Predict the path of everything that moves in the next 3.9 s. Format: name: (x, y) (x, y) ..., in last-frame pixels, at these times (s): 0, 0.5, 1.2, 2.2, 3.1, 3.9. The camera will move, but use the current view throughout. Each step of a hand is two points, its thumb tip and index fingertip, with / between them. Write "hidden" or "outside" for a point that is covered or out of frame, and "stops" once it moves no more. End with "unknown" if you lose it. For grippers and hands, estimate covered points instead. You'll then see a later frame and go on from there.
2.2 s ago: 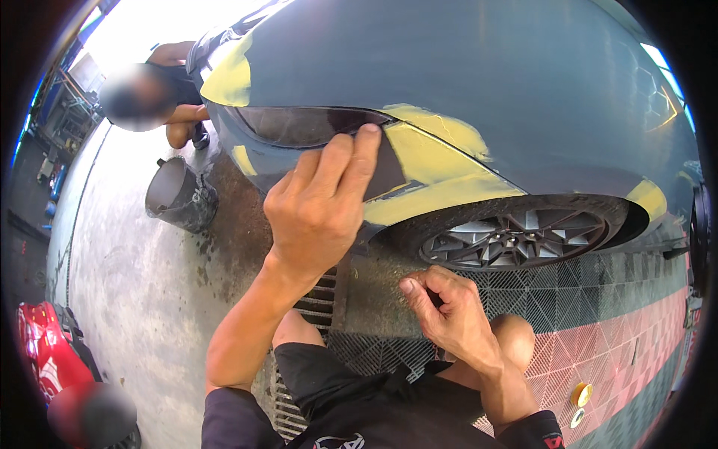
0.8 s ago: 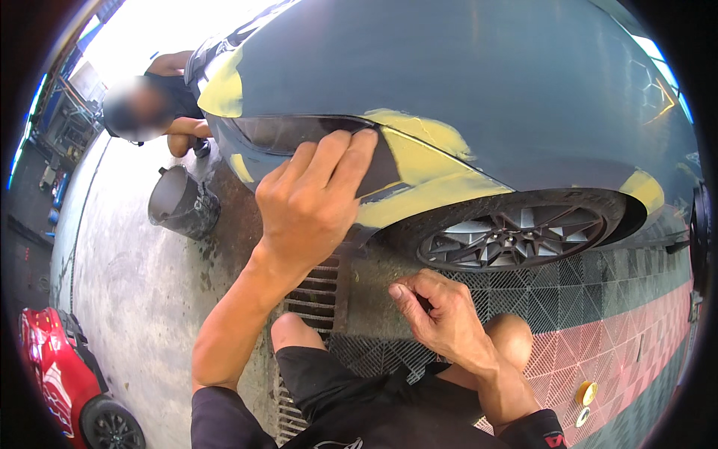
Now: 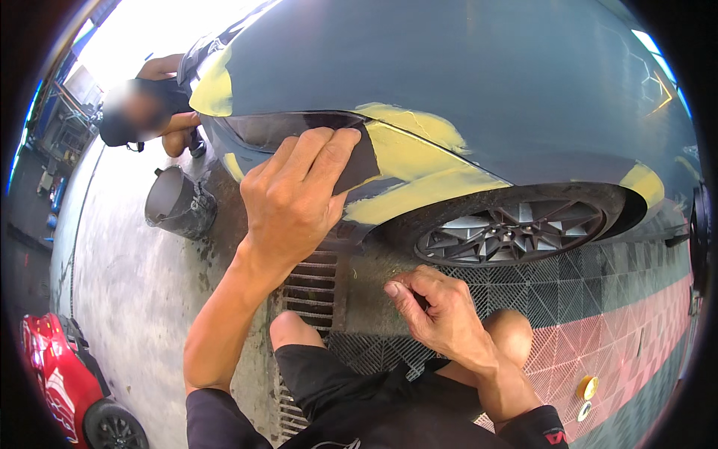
dark folded sandpaper piece: (356, 164) (352, 166) (343, 185) (355, 333) (346, 248) (347, 192)
left hand: (341, 170)/(356, 130) (334, 172)/(352, 134) (325, 195)/(333, 144) (368, 328)/(356, 309) (364, 254)/(334, 205) (370, 203)/(345, 153)
right hand: (391, 289)/(396, 288) (387, 289)/(391, 284) (388, 291)/(393, 286) (437, 337)/(422, 320) (409, 294)/(392, 282) (399, 315)/(382, 301)

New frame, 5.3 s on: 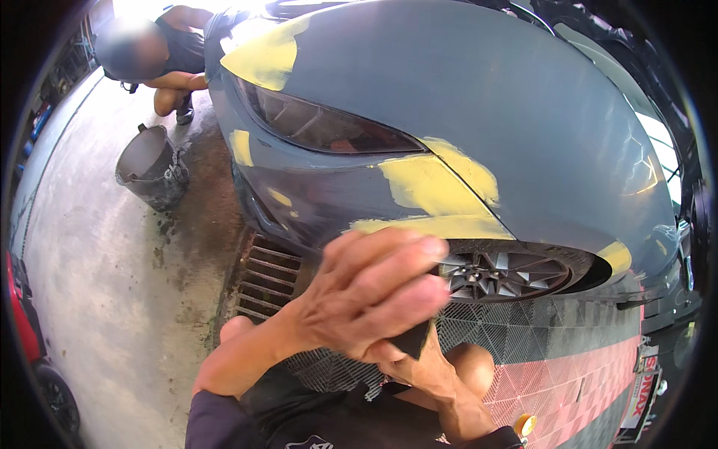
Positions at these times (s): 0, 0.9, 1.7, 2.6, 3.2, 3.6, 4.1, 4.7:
dark folded sandpaper piece: (413, 335) (302, 320) (340, 292) (386, 221) (398, 165) (407, 163) (420, 166) (406, 165)
left hand: (415, 324)/(440, 265) (310, 320)/(308, 301) (355, 303)/(347, 281) (367, 230)/(380, 212) (368, 177)/(401, 162) (375, 173)/(404, 157) (390, 179)/(410, 161) (383, 180)/(403, 162)
right hand: (380, 340)/(372, 327) (343, 290)/(329, 258) (368, 279)/(354, 274) (417, 254)/(414, 248) (386, 286)/(390, 279) (380, 292)/(385, 288) (372, 296)/(376, 289) (371, 294)/(373, 291)

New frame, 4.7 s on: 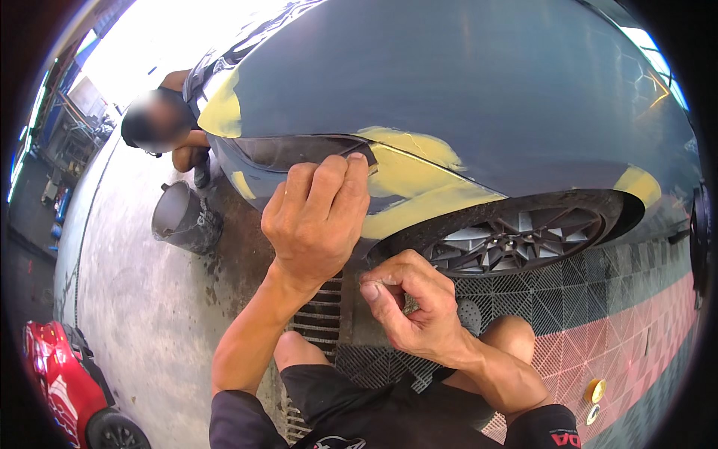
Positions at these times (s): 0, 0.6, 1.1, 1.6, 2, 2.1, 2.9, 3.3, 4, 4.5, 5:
dark folded sandpaper piece: (366, 158) (380, 152) (379, 150) (317, 226) (347, 315) (348, 327) (350, 340) (354, 351) (356, 358) (377, 342) (404, 348)
left hand: (352, 178)/(358, 157) (357, 173)/(365, 152) (358, 175)/(363, 154) (309, 231)/(305, 216) (360, 314)/(347, 296) (358, 326)/(348, 311) (357, 343)/(338, 322) (347, 344)/(353, 331) (354, 347)/(349, 336) (385, 328)/(389, 326) (416, 347)/(412, 349)
right hand: (367, 287)/(368, 283) (362, 289)/(364, 284) (363, 292)/(365, 287) (385, 277)/(378, 269) (392, 235)/(399, 182) (379, 220)/(392, 146) (370, 283)/(343, 258) (353, 263)/(325, 221) (383, 215)/(380, 164) (449, 313)/(437, 298) (431, 293)/(423, 268)

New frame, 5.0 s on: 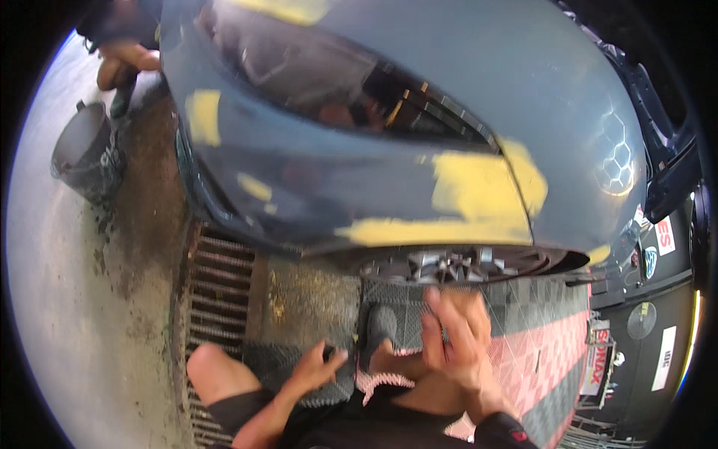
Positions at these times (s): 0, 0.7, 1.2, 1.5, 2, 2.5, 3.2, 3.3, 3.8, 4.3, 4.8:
dark folded sandpaper piece: (330, 354) (330, 335) (328, 340) (311, 333) (316, 330) (311, 329) (317, 330) (319, 329) (322, 326) (266, 327) (136, 316)
left hand: (345, 354)/(336, 353) (345, 339)/(328, 329) (342, 347)/(324, 329) (327, 340)/(310, 334) (331, 337)/(314, 334) (325, 336)/(309, 331) (331, 337)/(313, 327) (331, 336)/(314, 326) (334, 334)/(316, 321) (242, 299)/(262, 292) (113, 278)/(122, 255)
right hand: (424, 316)/(432, 292) (382, 146)/(361, 197) (366, 161)/(350, 204) (320, 207)/(345, 218) (385, 151)/(347, 202) (378, 156)/(354, 205) (233, 214)/(250, 129) (258, 219)/(268, 132) (226, 261)/(211, 239) (421, 363)/(442, 341) (273, 380)/(267, 343)

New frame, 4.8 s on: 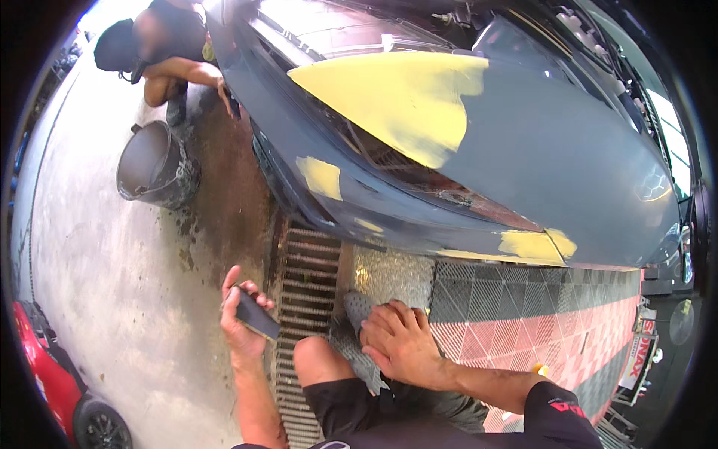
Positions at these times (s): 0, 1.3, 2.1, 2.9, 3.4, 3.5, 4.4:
dark folded sandpaper piece: (256, 315) outside outside (219, 379) (270, 245) (277, 237) (285, 217)
left hand: (233, 290)/(234, 268) outside outside (238, 330)/(238, 350) (293, 187)/(308, 188) (298, 177)/(311, 179) (298, 152)/(311, 177)
right hand: (370, 352)/(367, 325) (375, 401)/(373, 390) (371, 407)/(373, 404) (350, 312)/(336, 322) (411, 225)/(374, 234) (402, 215)/(367, 232) (400, 188)/(357, 208)

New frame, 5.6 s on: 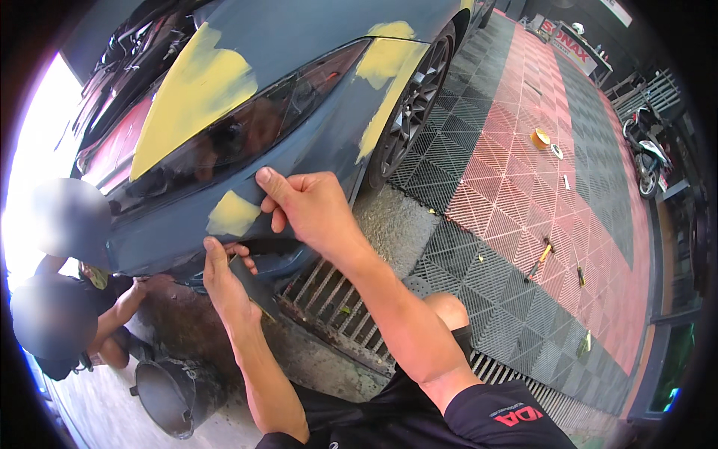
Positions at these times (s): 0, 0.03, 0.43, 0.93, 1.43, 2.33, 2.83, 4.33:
dark folded sandpaper piece: (254, 286) (251, 285) (253, 282) (253, 285) (246, 286) (256, 282) (257, 280) (327, 326)
left hand: (204, 238)/(233, 246) (204, 237)/(233, 245) (209, 231)/(237, 238) (207, 235)/(235, 243) (200, 235)/(228, 244) (209, 228)/(239, 236) (209, 224)/(240, 234) (334, 329)/(331, 335)
right hand: (263, 169)/(271, 216) (261, 168)/(269, 214) (261, 163)/(268, 201) (258, 166)/(265, 206) (253, 167)/(260, 211) (260, 160)/(267, 198) (263, 157)/(270, 195) (291, 286)/(270, 283)

